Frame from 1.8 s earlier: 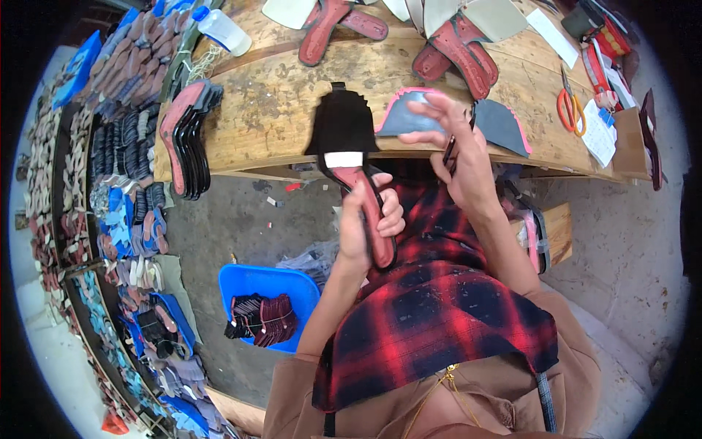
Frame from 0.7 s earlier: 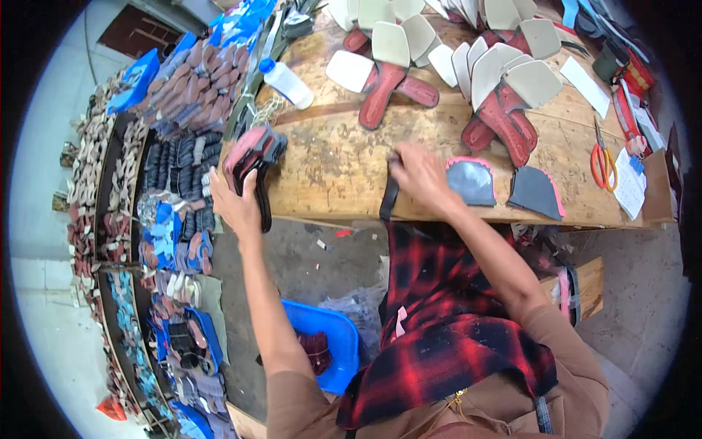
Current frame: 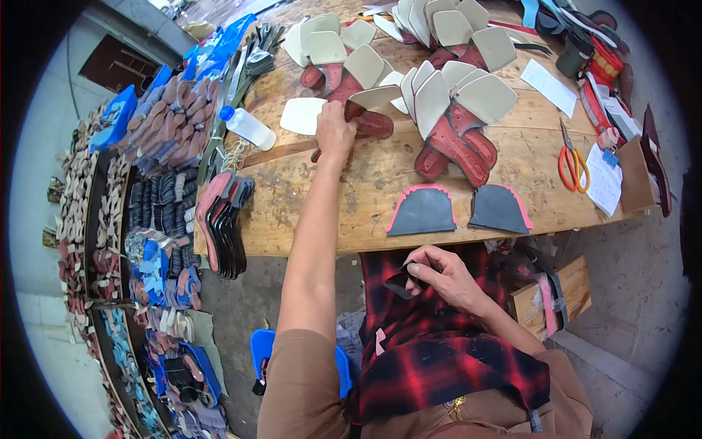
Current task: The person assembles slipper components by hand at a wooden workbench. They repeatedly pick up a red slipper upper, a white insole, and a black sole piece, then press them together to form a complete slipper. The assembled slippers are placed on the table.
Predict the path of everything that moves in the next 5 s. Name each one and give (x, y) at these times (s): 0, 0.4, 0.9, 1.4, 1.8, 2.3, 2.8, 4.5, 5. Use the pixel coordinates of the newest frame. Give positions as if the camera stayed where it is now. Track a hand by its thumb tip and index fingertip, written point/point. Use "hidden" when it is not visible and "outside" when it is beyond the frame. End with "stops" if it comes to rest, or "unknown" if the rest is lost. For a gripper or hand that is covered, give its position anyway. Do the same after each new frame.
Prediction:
red insole with cream toe: (349, 115) (357, 228) (418, 279) (421, 277) (449, 236) (420, 301) (421, 300) (435, 312) (431, 323)
long black edging strip: (399, 281) (430, 266) (438, 258) (441, 254) (446, 257) (454, 262) (463, 267) (469, 257) (460, 269)
small black thread snips: hidden hidden (460, 243) (462, 240) (468, 248) (477, 258) (486, 270) hidden hidden
left hand: (356, 116)/(342, 112) (372, 228)/(373, 220) (429, 276)/(431, 267) (430, 274)/(435, 266) (441, 249)/(428, 225) (412, 338)/(409, 303) (425, 353)/(430, 300) (441, 302)/(452, 289) (420, 324)/(415, 319)
right hand: (412, 268)/(405, 267) (440, 245)/(439, 241) (437, 242)/(437, 244) (437, 243)/(438, 247) (477, 200)/(476, 199) (492, 228)/(492, 217) (455, 266)/(444, 269) (491, 234)/(479, 246) (476, 241)/(458, 253)

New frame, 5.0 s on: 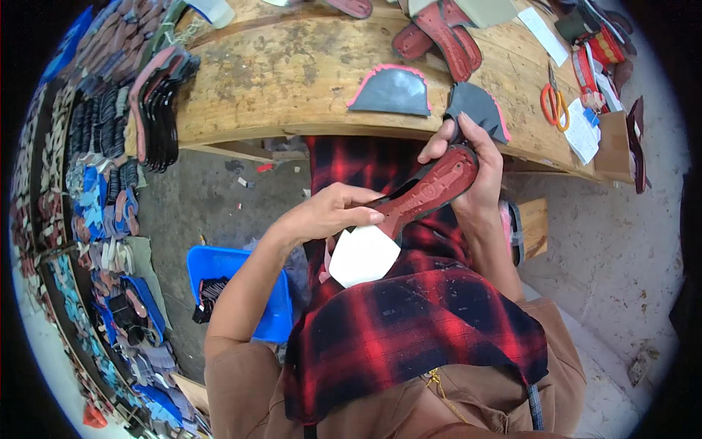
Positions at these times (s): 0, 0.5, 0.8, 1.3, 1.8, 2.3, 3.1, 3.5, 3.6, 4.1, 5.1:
red insole with cream toe: (400, 211) (355, 219) (324, 222) (322, 139) (353, 186) (355, 153) (319, 193) (324, 194) (319, 186) (291, 178) (263, 142)
long black edging strip: (441, 148) (375, 146) (416, 138) (399, 80) (395, 133) hidden hidden (341, 143) (336, 134) (310, 93) (275, 94)
small black thread snips: hidden (413, 98) (477, 115) (450, 136) (421, 159) hidden hidden hidden hidden (351, 60) hidden
left hand: (384, 215)/(375, 212) (371, 284)/(394, 160) (373, 244)/(372, 163) (371, 96)/(328, 51) (311, 86)/(312, 79) (280, 120)/(304, 106) (324, 256)/(302, 199) (352, 236)/(318, 175) (354, 237)/(306, 168) (333, 234)/(287, 157) (268, 200)/(266, 109)
right hand: (466, 116)/(444, 125) (375, 92)/(364, 102) (450, 103)/(434, 105) (383, 101)/(375, 80) (379, 144)/(354, 143) (341, 208)/(338, 158) (326, 150)/(309, 164) (326, 207)/(311, 164) (329, 175)/(312, 156) (310, 79)/(328, 85) (293, 87)/(284, 94)

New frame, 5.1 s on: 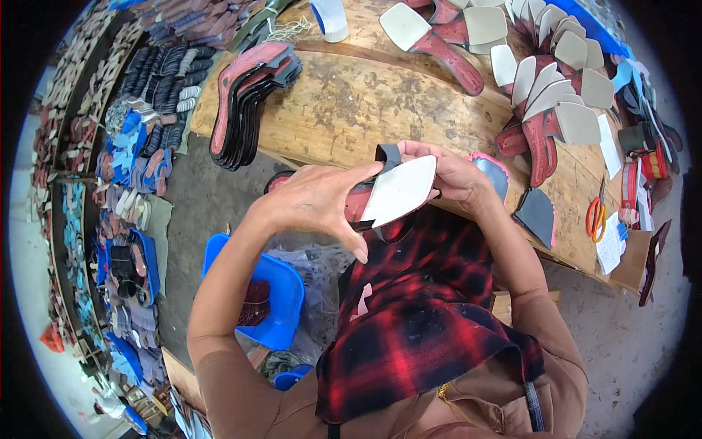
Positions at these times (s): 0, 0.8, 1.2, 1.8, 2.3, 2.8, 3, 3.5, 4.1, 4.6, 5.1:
red insole with cream toe: (364, 200) (422, 263) (432, 280) (413, 243) (391, 155) (437, 182) (419, 182) (424, 238) (478, 238) (453, 243) (438, 246)
long black edging strip: (388, 156) (430, 123) stops
dark gray toe cover piece: (490, 176) (490, 176) (490, 176) (490, 176) (490, 176) (490, 176) (490, 176) (477, 175) (496, 165) (490, 217) (490, 226)
left hand: (359, 259)/(371, 164) (417, 255)/(415, 241) (405, 312)/(397, 317) (400, 202)/(413, 203) (344, 118)/(374, 121) (431, 166)/(467, 160) (394, 169)/(439, 172) (439, 280)/(434, 260) (469, 251)/(474, 234) (475, 262)/(479, 236) (434, 266)/(446, 252)
right hand: (408, 158)/(395, 159) (442, 235)/(430, 214) (447, 251)/(436, 237) (457, 233)/(437, 204) (426, 241)/(425, 241) (460, 183)/(448, 193) (434, 252)/(429, 263) (482, 197)/(483, 186) (516, 168)/(516, 165) (539, 241)/(543, 228) (513, 220)/(500, 215)

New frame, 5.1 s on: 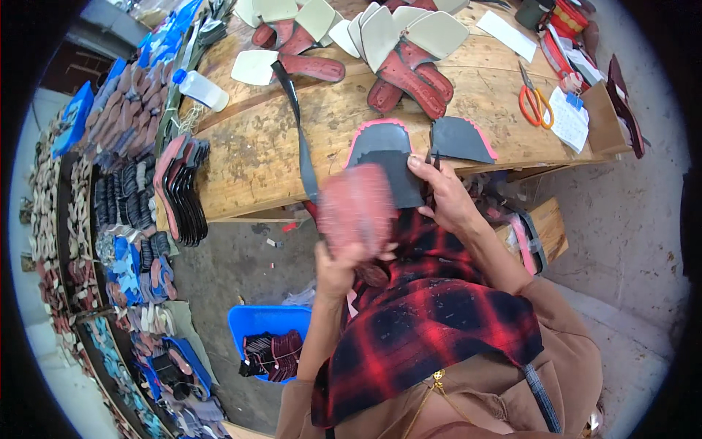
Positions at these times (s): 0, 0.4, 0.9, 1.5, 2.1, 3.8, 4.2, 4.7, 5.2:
red insole with cream toe: (359, 223) (376, 222) (380, 217) (274, 211) (165, 180) stops
long black edging strip: (301, 130) (301, 130) (301, 130) (301, 130) (320, 155) (319, 174) (328, 187) (371, 190) (376, 188)
dark gray toe cover piece: (395, 179) (378, 188) (379, 190) (273, 184) (182, 153) stops
red insole with cream toe: (286, 67) (286, 67) (286, 67) (286, 67) (286, 67) (237, 209) (287, 221) (341, 207) (347, 204)
small black thread snips: (432, 165) (425, 171) (423, 175) (390, 151) (351, 126) hidden (348, 163) (394, 171) (398, 171)
left hand: (351, 242)/(367, 224) (377, 240)/(389, 230) (384, 231)/(384, 218) (306, 230)/(272, 224) (178, 195)/(170, 189) (214, 183)/(221, 178) (232, 200)/(239, 186) (279, 179)/(298, 173) (289, 174)/(307, 170)
right hand: (415, 160)/(404, 164) (407, 171)/(400, 170) (404, 177)/(399, 190) (296, 86)/(307, 91) (328, 146)/(319, 136) (294, 124)/(301, 123) (319, 177)/(319, 178) (366, 170)/(366, 177) (372, 169)/(372, 173)

